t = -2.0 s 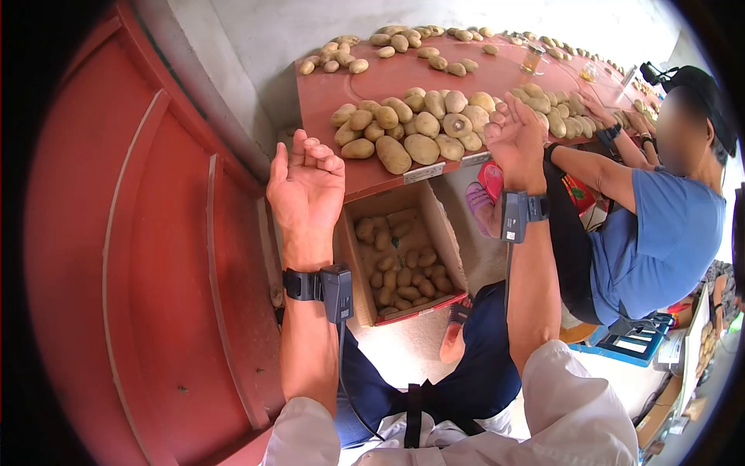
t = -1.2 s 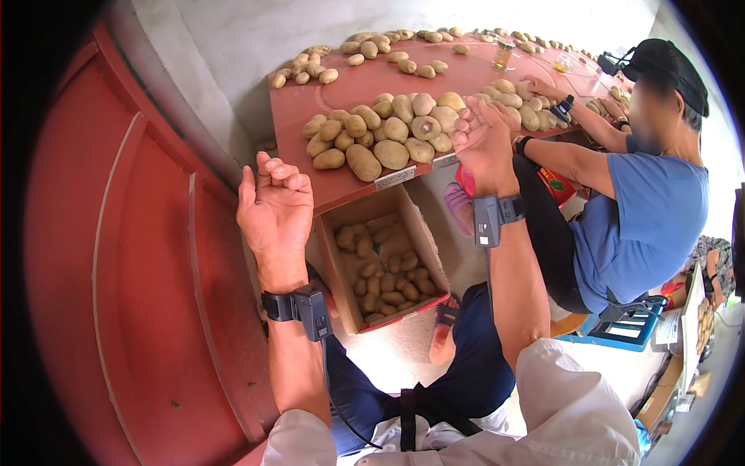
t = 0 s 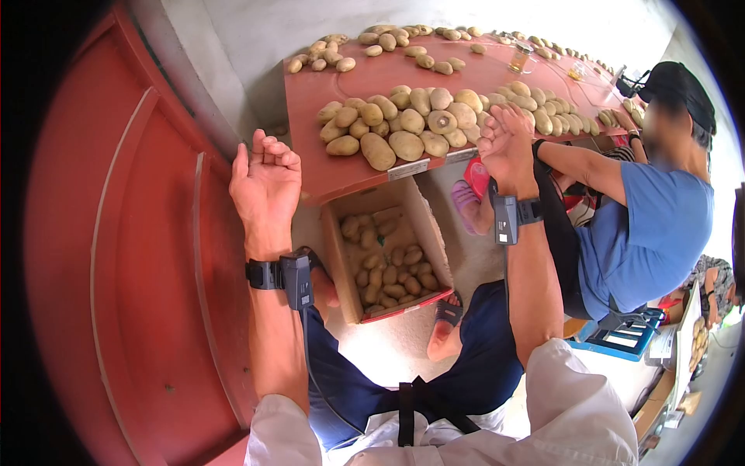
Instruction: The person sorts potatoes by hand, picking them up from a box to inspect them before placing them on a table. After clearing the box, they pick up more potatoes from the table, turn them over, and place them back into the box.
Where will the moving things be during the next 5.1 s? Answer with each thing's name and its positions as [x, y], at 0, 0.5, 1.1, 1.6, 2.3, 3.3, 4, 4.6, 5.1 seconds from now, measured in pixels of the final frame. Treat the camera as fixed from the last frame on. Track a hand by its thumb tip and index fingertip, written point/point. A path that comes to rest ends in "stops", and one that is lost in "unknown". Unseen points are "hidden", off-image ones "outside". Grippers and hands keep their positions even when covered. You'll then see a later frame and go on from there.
oval yellow potato: [371, 113] [371, 113] [371, 113] [371, 113] [360, 103] [333, 182] [305, 184] [358, 202] [403, 225]
rounded pale potato: hidden hidden hidden hidden hidden [380, 138] [375, 222] hidden hidden
left hand: [244, 145]/[259, 136] [224, 157]/[241, 146] [228, 161]/[243, 151] [221, 163]/[238, 152] [220, 164]/[233, 153] [299, 163]/[314, 167] [290, 166]/[304, 172] [336, 176]/[364, 185] [307, 173]/[321, 169]
right hand: [504, 111]/[493, 108] [487, 110]/[475, 108] [370, 120]/[367, 100] [350, 126]/[337, 106] [349, 110]/[348, 92] [398, 131]/[377, 133] [382, 219]/[382, 215] [363, 216]/[350, 211] [382, 229]/[389, 229]

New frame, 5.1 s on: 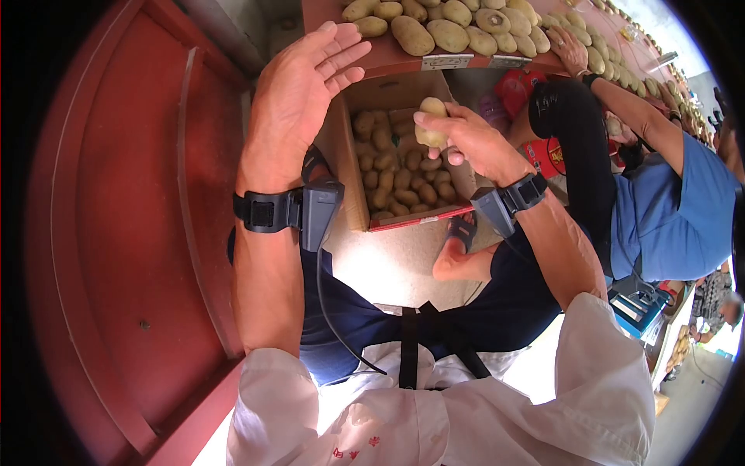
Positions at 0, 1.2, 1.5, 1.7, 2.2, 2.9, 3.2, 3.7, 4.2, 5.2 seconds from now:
oblong tan potato: hidden outside outside outside outside outside outside [321, 23] [271, 45] [273, 43]
pale oval potato: hidden outside hidden hidden hidden hidden hidden [356, 18] [430, 160] hidden
left hand: [330, 26]/[348, 30] [211, 23]/[234, 5] [214, 24]/[236, 7] [198, 31]/[225, 14] [196, 30]/[218, 7] [214, 15]/outside [235, 22]/[260, 9] [307, 8]/[325, 12] outside/[272, 9] outside
right hand: [418, 116]/[422, 120] [488, 10]/[489, 3] outside outside outside outside outside [343, 37]/outside [417, 163]/[410, 155] [434, 133]/[427, 132]

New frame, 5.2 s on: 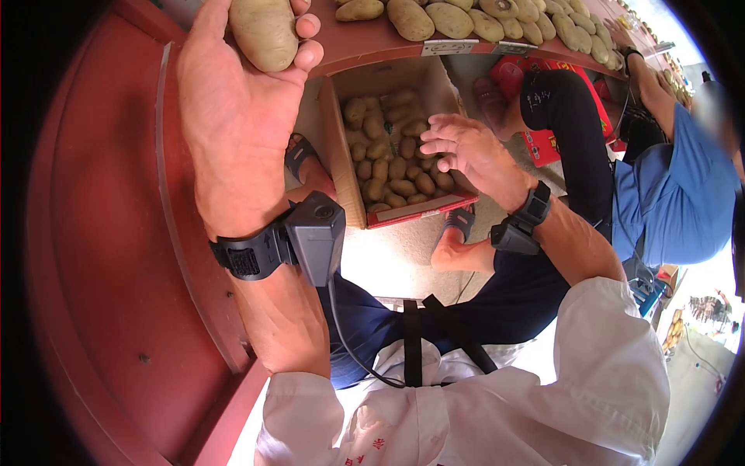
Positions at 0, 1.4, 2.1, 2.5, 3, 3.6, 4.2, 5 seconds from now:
oblong tan potato: [264, 29] [428, 162] hidden hidden hidden hidden hidden hidden
large long brown potato: [410, 19] [410, 19] [410, 19] [410, 19] [410, 19] [410, 19] [398, 26] [407, 42]
large broad pale potato: [449, 20] [449, 20] [449, 20] [449, 20] [449, 20] [442, 15] [438, 27] [453, 48]
left hand: outside outside outside outside outside [403, 11]/[393, 16] [416, 16]/[407, 27] [414, 22]/[417, 33]
right hand: [441, 126]/[431, 124] [424, 161]/[423, 158] [463, 104]/[454, 101] [489, 67]/[482, 57] [488, 34]/[490, 24] [439, 18]/[465, 9] [449, 21]/[457, 18] [463, 38]/[450, 33]

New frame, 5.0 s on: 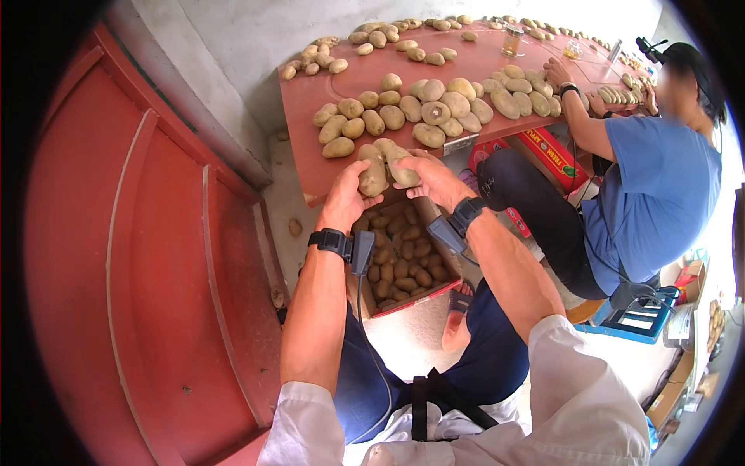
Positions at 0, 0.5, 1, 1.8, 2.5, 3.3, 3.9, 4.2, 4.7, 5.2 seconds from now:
large long brown potato: [371, 170] [368, 176] [352, 168] [345, 169] [365, 221] [377, 252] hidden hidden hidden hidden
large broad pale potato: [402, 167] [402, 167] [403, 171] [401, 232] [420, 214] [429, 208] [436, 207] [437, 212] [428, 234] [428, 243]
left hand: [366, 158]/[375, 162] [364, 158]/[373, 162] [346, 148]/[358, 151] [337, 142]/[353, 141] [383, 215]/[370, 214] [394, 253]/[382, 249] [390, 210]/[383, 206] [385, 190]/[373, 204] [358, 167]/[360, 182] [360, 163]/[362, 183]
right hand: [398, 161]/[396, 156] [398, 160]/[396, 157] [396, 170]/[391, 161] [402, 243]/[396, 225] [421, 224]/[415, 206] [431, 219]/[423, 200] [438, 218]/[431, 195] [438, 225]/[431, 202] [435, 245]/[424, 225] [435, 254]/[424, 235]

